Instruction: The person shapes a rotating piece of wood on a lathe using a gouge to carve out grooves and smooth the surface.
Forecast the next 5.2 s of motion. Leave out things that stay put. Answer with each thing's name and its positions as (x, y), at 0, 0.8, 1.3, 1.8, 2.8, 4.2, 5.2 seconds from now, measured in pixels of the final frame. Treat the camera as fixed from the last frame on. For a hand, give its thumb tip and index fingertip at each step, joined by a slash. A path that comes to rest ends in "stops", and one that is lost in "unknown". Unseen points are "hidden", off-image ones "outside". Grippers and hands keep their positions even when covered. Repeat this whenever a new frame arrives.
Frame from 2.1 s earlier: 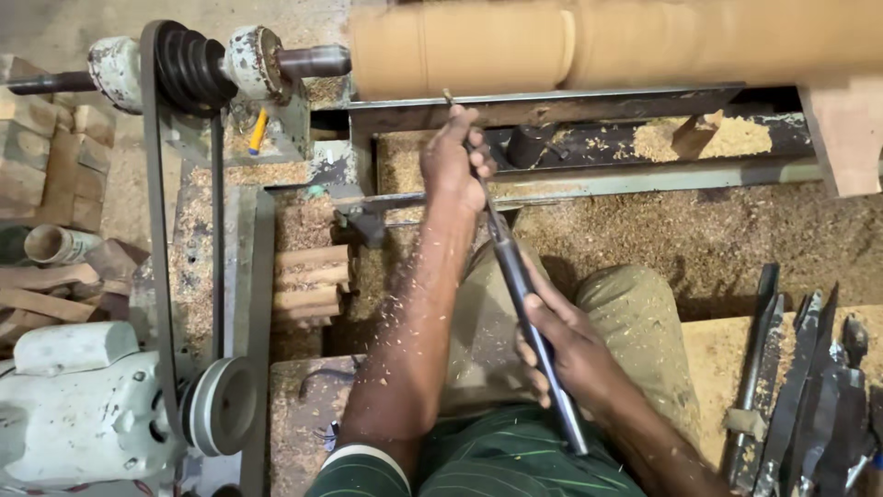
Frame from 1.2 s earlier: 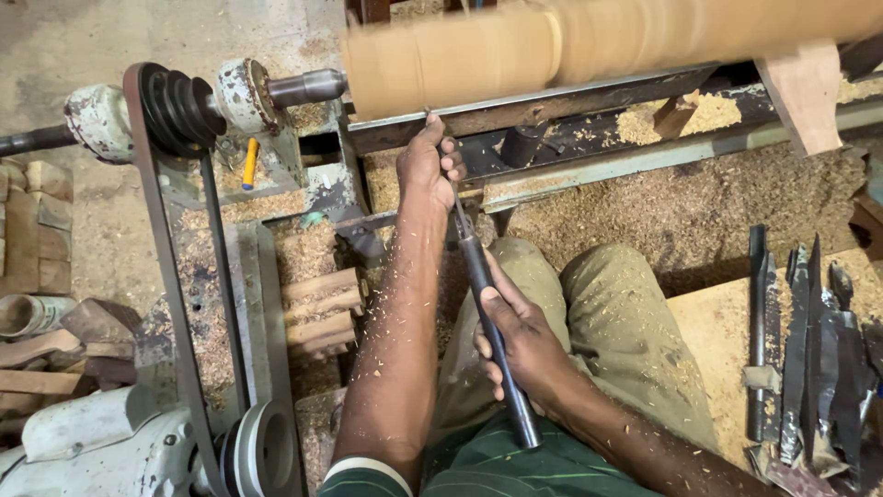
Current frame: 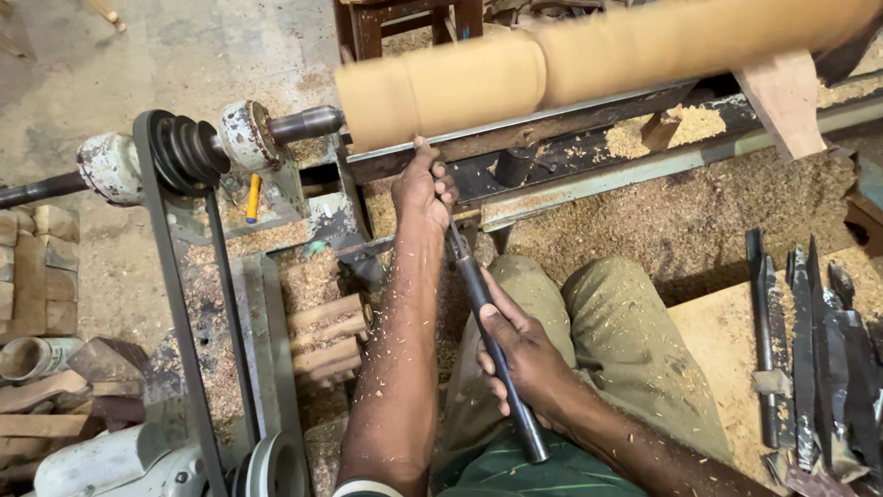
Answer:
gouge with dark metal handle: (477, 293) (496, 240) (497, 229) (494, 217) (497, 211) (517, 194) (526, 208)
left hand: (428, 142)/(433, 155) (454, 116)/(461, 127) (465, 115)/(469, 128) (466, 113)/(470, 123) (467, 109)/(474, 123) (482, 102)/(492, 114) (498, 123)/(506, 134)
right hand: (482, 317)/(484, 272) (503, 245)/(503, 215) (502, 232)/(506, 206) (498, 217)/(500, 195) (501, 209)/(503, 188) (523, 190)/(522, 173) (532, 208)/(532, 191)

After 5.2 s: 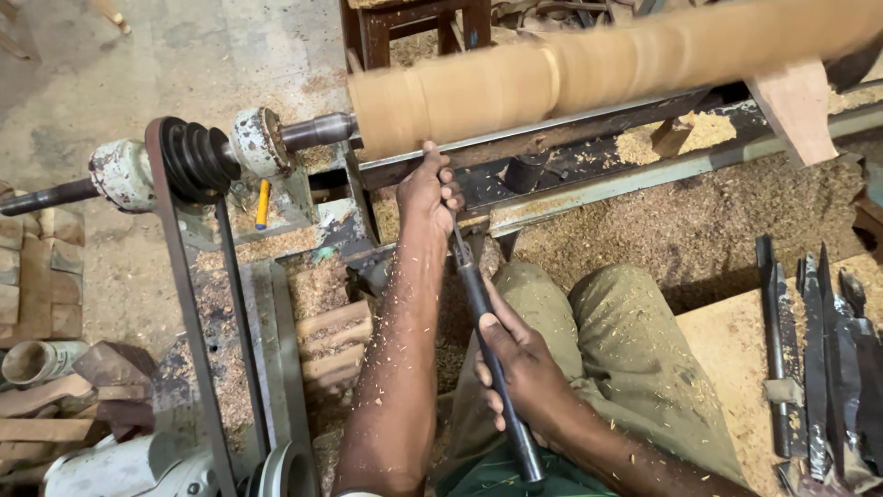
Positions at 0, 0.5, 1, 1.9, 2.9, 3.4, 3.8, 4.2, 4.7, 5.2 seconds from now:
gouge with dark metal handle: (479, 304) (494, 327) (495, 323) (475, 296) (461, 287) (466, 288) (473, 283) (499, 282) (529, 280) (535, 266)
left hand: (430, 139)/(447, 159) (445, 164)/(460, 182) (450, 162)/(463, 180) (439, 151)/(450, 168) (426, 148)/(440, 166) (428, 149)/(441, 167) (433, 150)/(446, 168) (451, 148)/(468, 165) (475, 152)/(490, 168) (483, 144)/(498, 159)
right hand: (481, 324)/(486, 277) (498, 353)/(501, 303) (498, 343)/(503, 296) (473, 311)/(478, 274) (456, 297)/(464, 263) (460, 297)/(468, 263) (470, 297)/(476, 262) (503, 292)/(506, 258) (537, 289)/(534, 256) (546, 270)/(544, 243)

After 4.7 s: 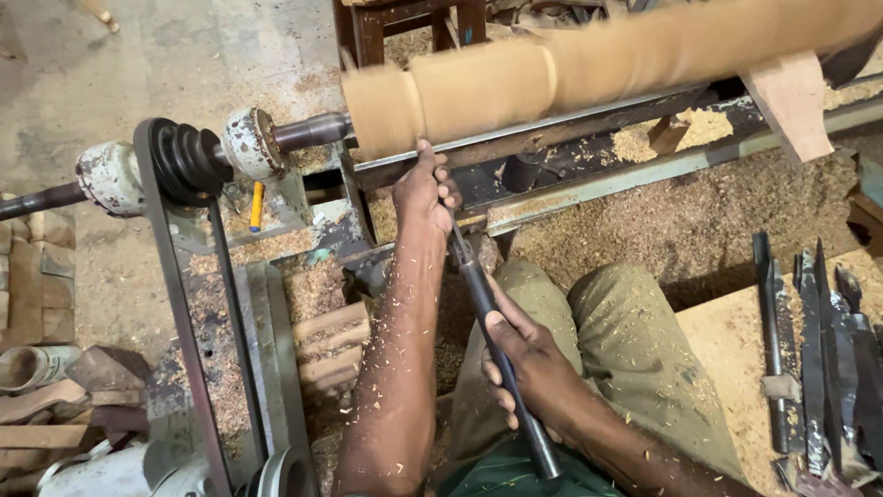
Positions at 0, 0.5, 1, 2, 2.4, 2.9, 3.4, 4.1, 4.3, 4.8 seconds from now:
gouge with dark metal handle: (486, 302) (495, 284) (492, 302) (483, 308) (480, 307) (472, 303) (500, 292) (507, 302) stops
left hand: (422, 141)/(443, 160) (434, 130)/(454, 149) (442, 150)/(457, 172) (438, 158)/(454, 177) (435, 159)/(451, 180) (430, 159)/(441, 176) (445, 152)/(456, 168) (456, 160)/(468, 178) (463, 164)/(473, 184) (462, 171)/(472, 191)
right hand: (487, 322)/(488, 274) (500, 295)/(502, 256) (497, 323)/(500, 279) (484, 329)/(487, 285) (480, 327)/(484, 285) (471, 321)/(475, 280) (506, 308)/(508, 270) (515, 318)/(515, 280) (520, 322)/(519, 282) (512, 322)/(512, 285)

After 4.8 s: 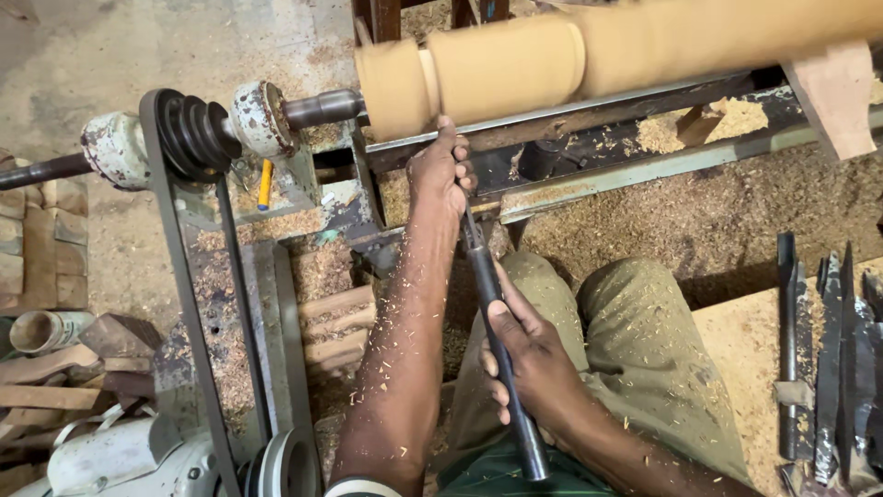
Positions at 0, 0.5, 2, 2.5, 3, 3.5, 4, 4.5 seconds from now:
gouge with dark metal handle: (490, 289) (483, 301) (484, 307) (481, 304) (476, 302) (490, 321) (699, 426) outside
left hand: (446, 113)/(459, 142) (435, 132)/(445, 152) (443, 134)/(452, 157) (440, 138)/(448, 158) (431, 139)/(447, 158) (447, 164)/(465, 183) (541, 352)/(525, 324) (485, 462)/(487, 447)
right hand: (491, 311)/(497, 261) (483, 328)/(488, 277) (484, 332)/(491, 280) (477, 328)/(488, 280) (472, 325)/(480, 275) (505, 369)/(509, 314) outside/(726, 468) outside

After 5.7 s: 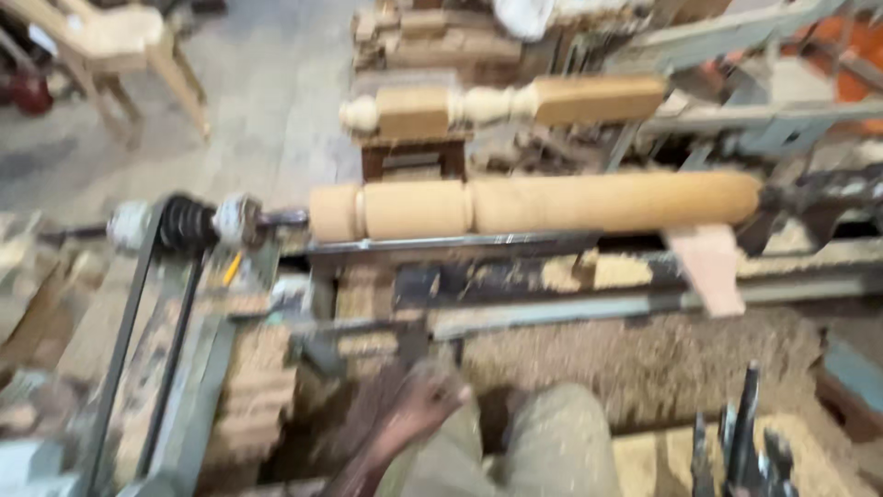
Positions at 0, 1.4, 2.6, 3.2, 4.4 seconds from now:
gouge with dark metal handle: hidden (626, 495) outside (611, 481) (578, 421)
long steel chisel with cloth wrap: (741, 435) (630, 465) stops
left hand: (470, 395)/(460, 384) (528, 479)/(521, 463) (579, 474)/(560, 470) (569, 316)/(600, 333) (542, 272)/(551, 286)
right hand: (719, 456)/(727, 481) outside outside outside (608, 479)/(600, 435)

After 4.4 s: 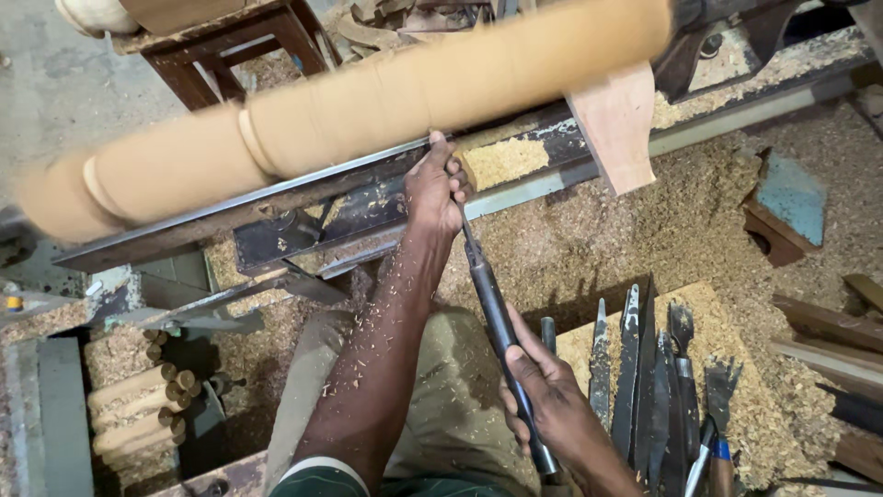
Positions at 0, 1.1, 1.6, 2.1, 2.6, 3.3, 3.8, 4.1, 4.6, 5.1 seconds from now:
gouge with dark metal handle: (490, 297) (478, 293) (477, 300) stops
left hand: (438, 134)/(454, 148) (420, 130)/(441, 146) (424, 130)/(443, 147) (422, 126)/(435, 152) (415, 134)/(437, 151) (411, 137)/(434, 154) (409, 133)/(432, 151) (415, 135)/(436, 154) stops
right hand: (511, 356)/(511, 306) (490, 348)/(498, 301) (487, 355)/(496, 306) (482, 347)/(493, 301) (498, 362)/(501, 305) (495, 363)/(502, 306) (492, 362)/(496, 304) (479, 363)/(490, 308) (477, 363)/(491, 309) (487, 361)/(493, 302)

